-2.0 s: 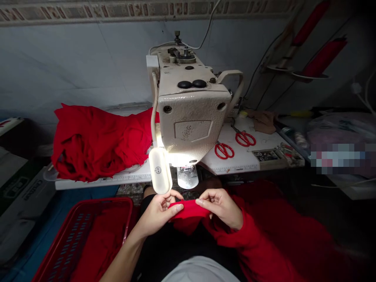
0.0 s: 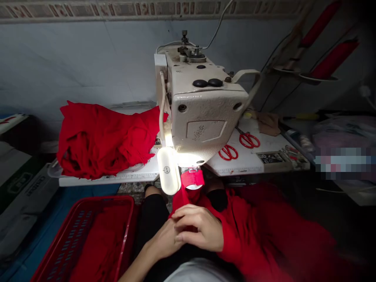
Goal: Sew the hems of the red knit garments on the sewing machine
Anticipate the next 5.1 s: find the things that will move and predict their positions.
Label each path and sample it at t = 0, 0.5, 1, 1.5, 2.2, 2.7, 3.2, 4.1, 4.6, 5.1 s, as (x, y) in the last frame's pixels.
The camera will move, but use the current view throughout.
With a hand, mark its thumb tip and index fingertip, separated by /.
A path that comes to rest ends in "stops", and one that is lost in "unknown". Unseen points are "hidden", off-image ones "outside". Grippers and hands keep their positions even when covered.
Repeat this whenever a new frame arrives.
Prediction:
red knit garment: (188, 192) (188, 218) (188, 212) (190, 217) (193, 201) (196, 192) (191, 192) (196, 221) (193, 216) (192, 209)
left hand: (190, 229)/(190, 234) (169, 206)/(178, 193) (175, 212)/(169, 222) (183, 206)/(182, 206) (183, 183)/(181, 188) unknown
right hand: (178, 235)/(175, 228) (186, 228)/(187, 233) (202, 192)/(202, 190) (195, 203)/(196, 210) (206, 181)/(207, 189) (212, 169)/(211, 176) (214, 181)/(211, 181) (185, 231)/(200, 241) (199, 204)/(200, 210) (202, 188)/(202, 194)

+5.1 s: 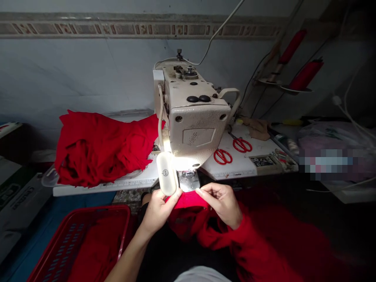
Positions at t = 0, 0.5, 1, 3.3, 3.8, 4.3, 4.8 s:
red knit garment: (189, 211) (191, 198) (190, 196) hidden hidden hidden hidden
red knit garment: hidden hidden hidden (137, 139) (141, 155) (160, 212) (184, 220)
left hand: (180, 192)/(182, 196) (180, 174)/(178, 176) (175, 179)/(172, 179) (159, 150)/(155, 152) (157, 200)/(153, 199) (175, 249)/(174, 241) (186, 230)/(182, 231)
right hand: (198, 191)/(199, 197) (202, 175)/(205, 183) (204, 178)/(206, 185) unknown

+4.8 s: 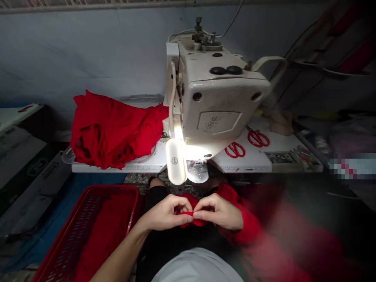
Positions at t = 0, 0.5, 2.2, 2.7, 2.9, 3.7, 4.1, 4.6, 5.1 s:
red knit garment: (190, 208) (195, 212) (202, 186) (181, 187) (184, 190) (198, 214) (198, 205) (201, 190) (201, 185)
left hand: (192, 217)/(188, 218) (197, 213)/(189, 214) (189, 163)/(189, 163) (169, 177)/(167, 181) (177, 181)/(174, 186) (195, 202)/(191, 207) (186, 189)/(192, 189) (189, 167)/(186, 169) (185, 166)/(184, 165)
right hand: (197, 217)/(196, 220) (197, 215)/(196, 216) (216, 166)/(215, 171) (201, 194)/(201, 200) (192, 200)/(191, 196) (205, 205)/(206, 209) (207, 189)/(208, 196) (214, 170)/(214, 177) (218, 168)/(217, 174)

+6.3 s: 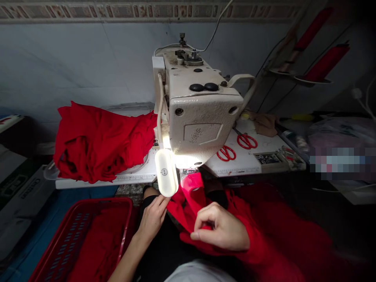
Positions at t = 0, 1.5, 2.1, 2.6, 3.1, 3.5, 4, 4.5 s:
red knit garment: (189, 205) (187, 220) (193, 204) (193, 193) (185, 193) (179, 193) (190, 219) (197, 220)
left hand: (166, 206)/(173, 197) (183, 209)/(183, 205) (181, 187)/(179, 192) (181, 170)/(182, 173) unknown
right hand: (190, 237)/(196, 242) (193, 206)/(195, 212) (199, 185)/(204, 193) (204, 170)/(207, 178) (209, 178)/(206, 178) (187, 207)/(189, 204) (186, 238)/(199, 243) (198, 212)/(200, 218)

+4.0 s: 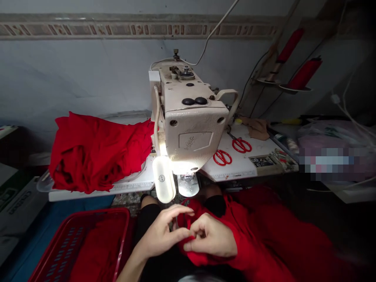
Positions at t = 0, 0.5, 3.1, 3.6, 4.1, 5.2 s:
red knit garment: hidden hidden hidden (105, 156) (120, 159) (179, 231)
left hand: (191, 232)/(193, 221) (188, 216)/(185, 221) (147, 186)/(152, 188) (99, 187)/(96, 185) (140, 203)/(144, 211) (184, 216)/(181, 214)
right hand: (185, 246)/(199, 251) (197, 218)/(199, 224) unknown

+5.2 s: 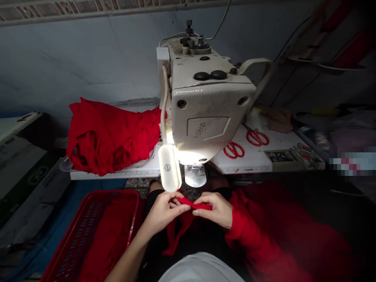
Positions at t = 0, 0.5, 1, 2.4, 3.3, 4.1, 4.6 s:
red knit garment: (183, 218) (193, 219) (190, 210) hidden (196, 230) (193, 206) (198, 192)
left hand: (189, 204)/(186, 202) (196, 209)/(193, 218) (185, 199)/(191, 200) unknown
right hand: (190, 214)/(191, 211) (203, 208)/(203, 211) (207, 197)/(207, 203) (214, 181)/(211, 179) (192, 236)/(206, 243) (206, 189)/(206, 196) (210, 171)/(211, 177)

